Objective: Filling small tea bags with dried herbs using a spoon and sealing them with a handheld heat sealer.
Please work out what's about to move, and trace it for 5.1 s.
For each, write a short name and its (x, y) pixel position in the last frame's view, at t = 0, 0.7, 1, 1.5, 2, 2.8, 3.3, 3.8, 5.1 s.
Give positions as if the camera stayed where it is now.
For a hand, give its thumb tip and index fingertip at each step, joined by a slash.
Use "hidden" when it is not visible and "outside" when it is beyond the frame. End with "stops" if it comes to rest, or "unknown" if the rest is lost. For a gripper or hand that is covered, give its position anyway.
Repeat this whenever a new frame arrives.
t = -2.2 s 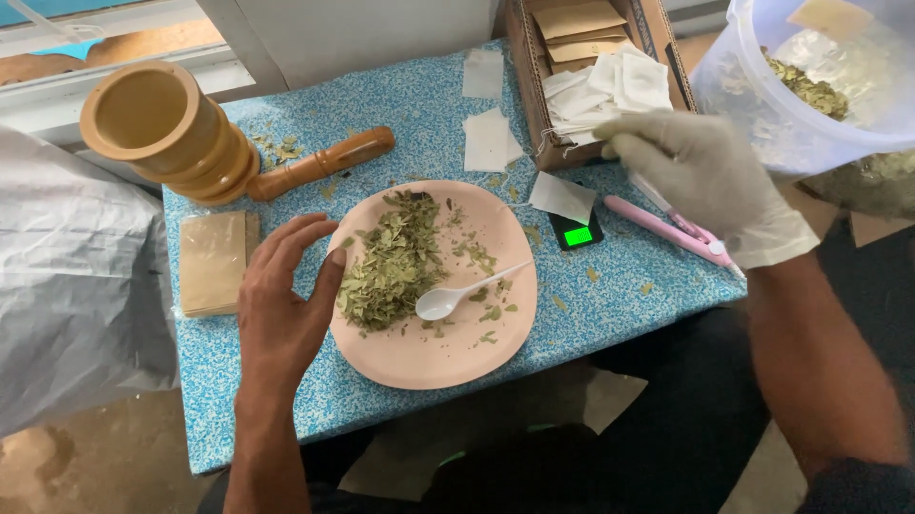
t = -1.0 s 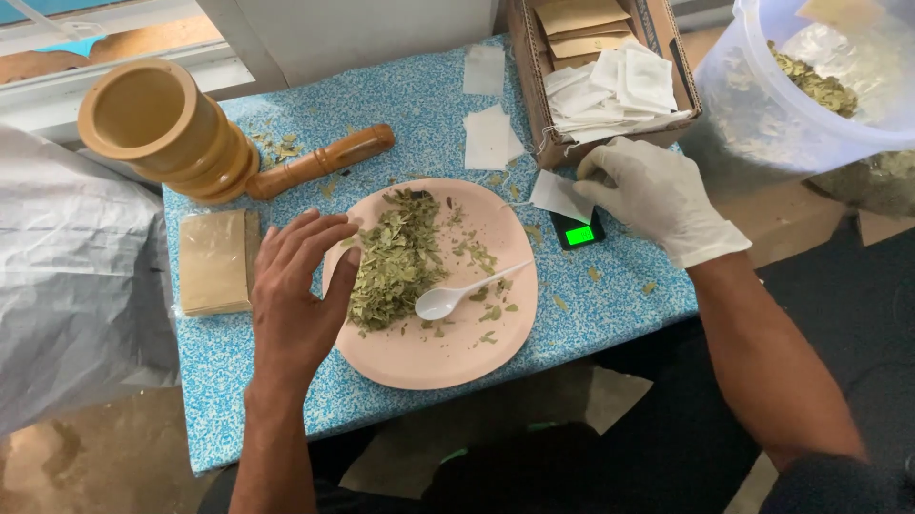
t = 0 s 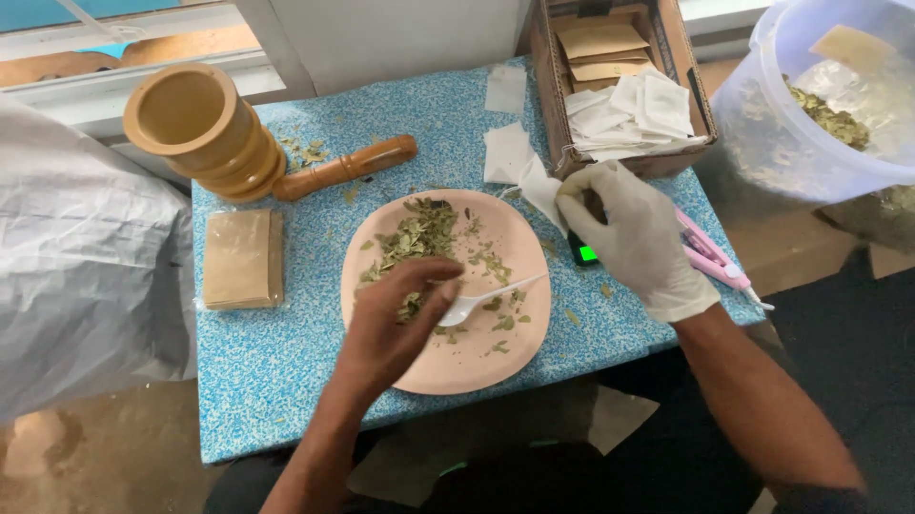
white tea bag: (543, 193) (459, 252) (478, 265) (418, 241) (414, 236) (445, 248) (450, 261) (450, 265) (443, 256)
pink handheld heat sealer: (711, 257) (711, 257) (711, 257) (670, 227) (672, 225) (430, 237) (440, 228) (438, 225) (447, 239)
left hand: (453, 293)/(461, 270) (439, 272)/(454, 266) (478, 289)/(475, 265) (403, 257)/(409, 244) (391, 254)/(400, 224) (426, 270)/(424, 230) (434, 269)/(442, 241) (436, 272)/(443, 243) (434, 273)/(434, 238)
right hand: (555, 205)/(563, 190) (471, 242)/(483, 191) (483, 242)/(481, 232) (651, 231)/(696, 199) (674, 249)/(687, 214) (473, 267)/(457, 220) (474, 265)/(455, 224) (470, 262)/(442, 231) (473, 271)/(454, 232)

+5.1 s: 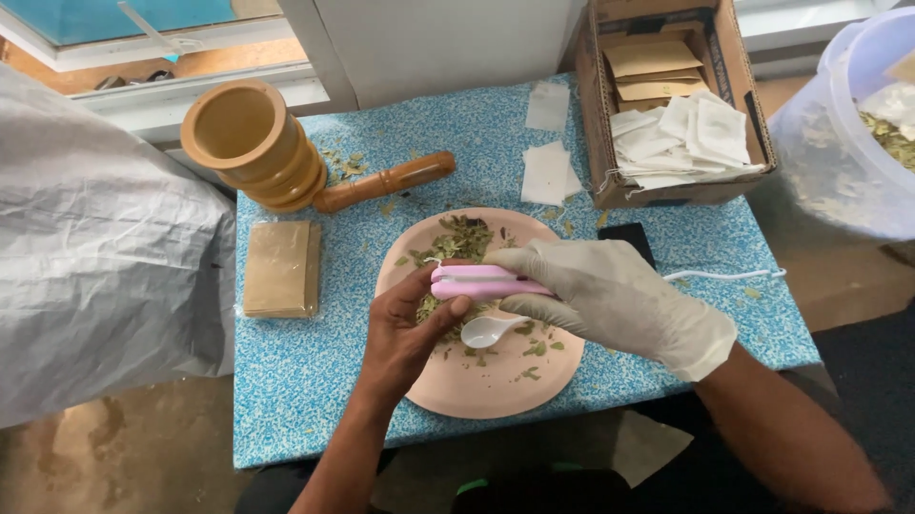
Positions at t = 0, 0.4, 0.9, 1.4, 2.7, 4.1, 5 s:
white tea bag: (476, 283) (480, 282) (471, 278) (450, 286) hidden (474, 292) (480, 294)
pink handheld heat sealer: (488, 283) (490, 282) (476, 282) (451, 295) (452, 306) (469, 280) (469, 282)
left hand: (468, 303)/(468, 264) (470, 302)/(470, 264) (468, 301)/(466, 258) (463, 288)/(457, 275) (449, 291)/(446, 290) (462, 296)/(464, 265) (471, 297)/(474, 273)
right hand: (507, 302)/(489, 260) (509, 298)/(493, 256) (511, 292)/(487, 249) (464, 297)/(471, 265) (464, 312)/(475, 281) (493, 291)/(481, 250) (492, 294)/(479, 256)

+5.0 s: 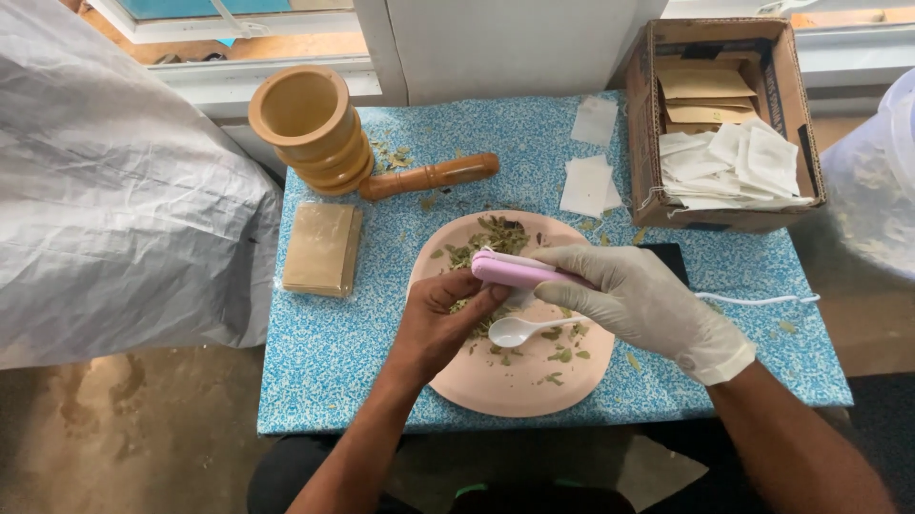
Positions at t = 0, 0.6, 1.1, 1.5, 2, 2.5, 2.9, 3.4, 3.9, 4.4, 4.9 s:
white tea bag: (518, 293) (515, 293) (514, 294) (514, 297) (476, 261) (467, 259) (471, 260) (501, 284) (510, 295) (507, 286) (528, 283)
pink handheld heat sealer: (526, 273) (522, 272) (523, 274) (528, 276) (686, 252) (764, 277) (750, 280) (774, 308) stops
left hand: (509, 294)/(513, 272) (506, 294)/(512, 276) (506, 293)/(512, 274) (507, 294)/(513, 278) (466, 272)/(471, 247) (455, 269)/(463, 247) (459, 269)/(468, 249) (487, 289)/(495, 287) (499, 304)/(513, 297) (493, 293)/(505, 294) (509, 297)/(512, 277)
right hand: (533, 293)/(521, 256) (530, 291)/(522, 254) (534, 291)/(523, 255) (530, 297)/(522, 255) (683, 269)/(663, 226) (759, 298)/(775, 271) (744, 302)/(780, 301) (753, 266)/(747, 263) (494, 307)/(462, 222) (505, 296)/(474, 231) (526, 271)/(511, 261)

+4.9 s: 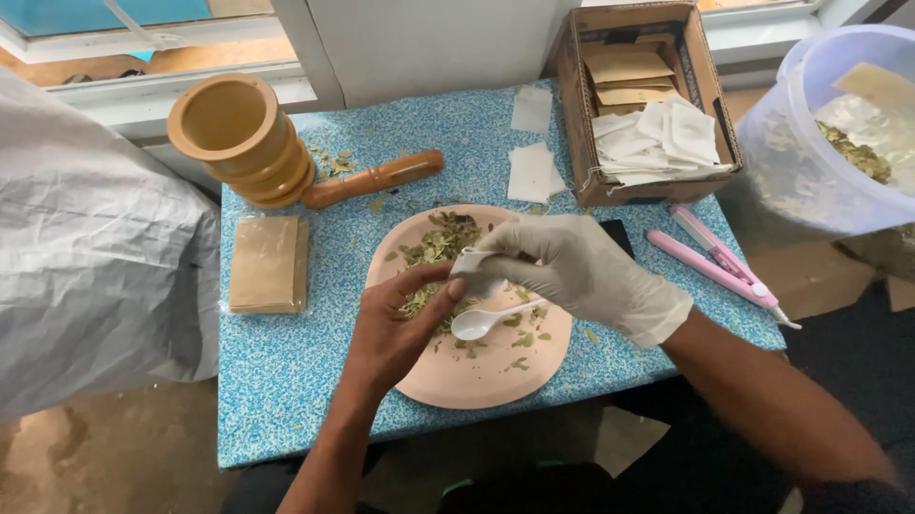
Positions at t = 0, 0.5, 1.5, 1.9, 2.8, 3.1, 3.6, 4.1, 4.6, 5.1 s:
white tea bag: (479, 271) (640, 81) hidden hidden hidden hidden hidden hidden hidden hidden
white tea bag: (530, 173) (530, 173) (530, 173) (525, 166) (490, 188) (442, 298) (461, 304) (449, 285) (449, 294) (444, 296)
left hand: (461, 287)/(464, 267) (432, 268)/(438, 248) (404, 257)/(415, 242) (391, 250)/(401, 234) (431, 272)/(420, 224) (466, 317)/(445, 258) (456, 291)/(456, 277) (441, 276)/(444, 267) (445, 288)/(445, 282) (466, 308)/(447, 250)
right hand: (475, 259)/(460, 251) (660, 79)/(648, 70) (568, 141)/(577, 137) (525, 187)/(534, 179) (500, 179)/(502, 185) (468, 289)/(467, 286) (469, 277)/(465, 281) (470, 285)/(456, 261) (457, 289)/(454, 274) (466, 282)/(449, 284)

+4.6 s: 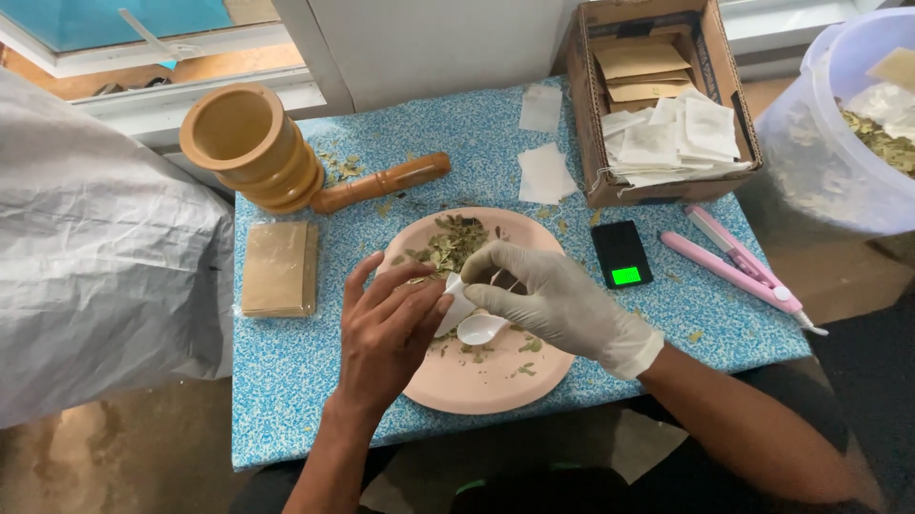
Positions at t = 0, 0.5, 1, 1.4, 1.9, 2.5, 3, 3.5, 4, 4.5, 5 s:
white tea bag: (455, 303) (449, 305) (383, 286) (382, 291) (375, 298) (385, 301) (415, 309) (447, 301) (454, 297) (453, 293) (378, 263)
white plastic spoon: (488, 327) (488, 327) (494, 324) (499, 321) (521, 300) (488, 269) (509, 264) (504, 265) (487, 272) (458, 276) (494, 335)
left hand: (451, 297)/(450, 290) (472, 316)/(452, 259) (409, 299)/(384, 256) (410, 304)/(385, 262) (404, 312)/(378, 268) (408, 316)/(388, 273) (428, 328)/(418, 282) (464, 319)/(444, 274) (474, 318)/(446, 274) (470, 315)/(443, 273) (406, 275)/(372, 241)
right hand: (463, 298)/(461, 282) (471, 291)/(454, 293) (529, 314)/(528, 294) (535, 317)/(538, 310) (548, 284)/(554, 293) (507, 267)/(505, 252) (538, 257)/(528, 253) (538, 261)/(522, 249) (550, 228)/(520, 252) (526, 217)/(527, 260) (529, 315)/(515, 312)

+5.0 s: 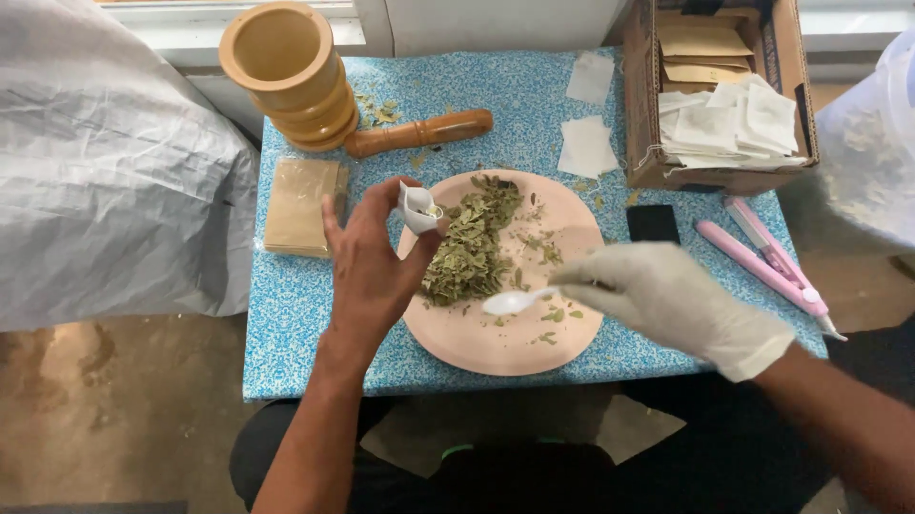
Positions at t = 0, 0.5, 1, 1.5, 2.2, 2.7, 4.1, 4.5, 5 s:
white tea bag: (419, 208) (392, 203) (401, 209) (421, 216) (452, 239) (460, 242) (438, 225) (448, 233) (473, 242)
white plastic spoon: (519, 300) (482, 232) (511, 263) (573, 289) (528, 248) (532, 244) (560, 239) (505, 261) (554, 207)
left hand: (443, 226)/(414, 186) (423, 216)/(387, 177) (425, 224)/(397, 181) (441, 237)/(418, 206) (461, 265)/(449, 213) (464, 269)/(455, 217) (450, 250)/(433, 202) (458, 258)/(445, 212) (478, 272)/(467, 220)
right hand: (563, 283)/(546, 279) (527, 228)/(507, 219) (556, 246)/(544, 254) (611, 284)/(600, 270) (563, 244)/(555, 237) (573, 241)/(561, 232) (603, 232)/(594, 232) (540, 254)/(531, 247) (604, 209)/(589, 195)

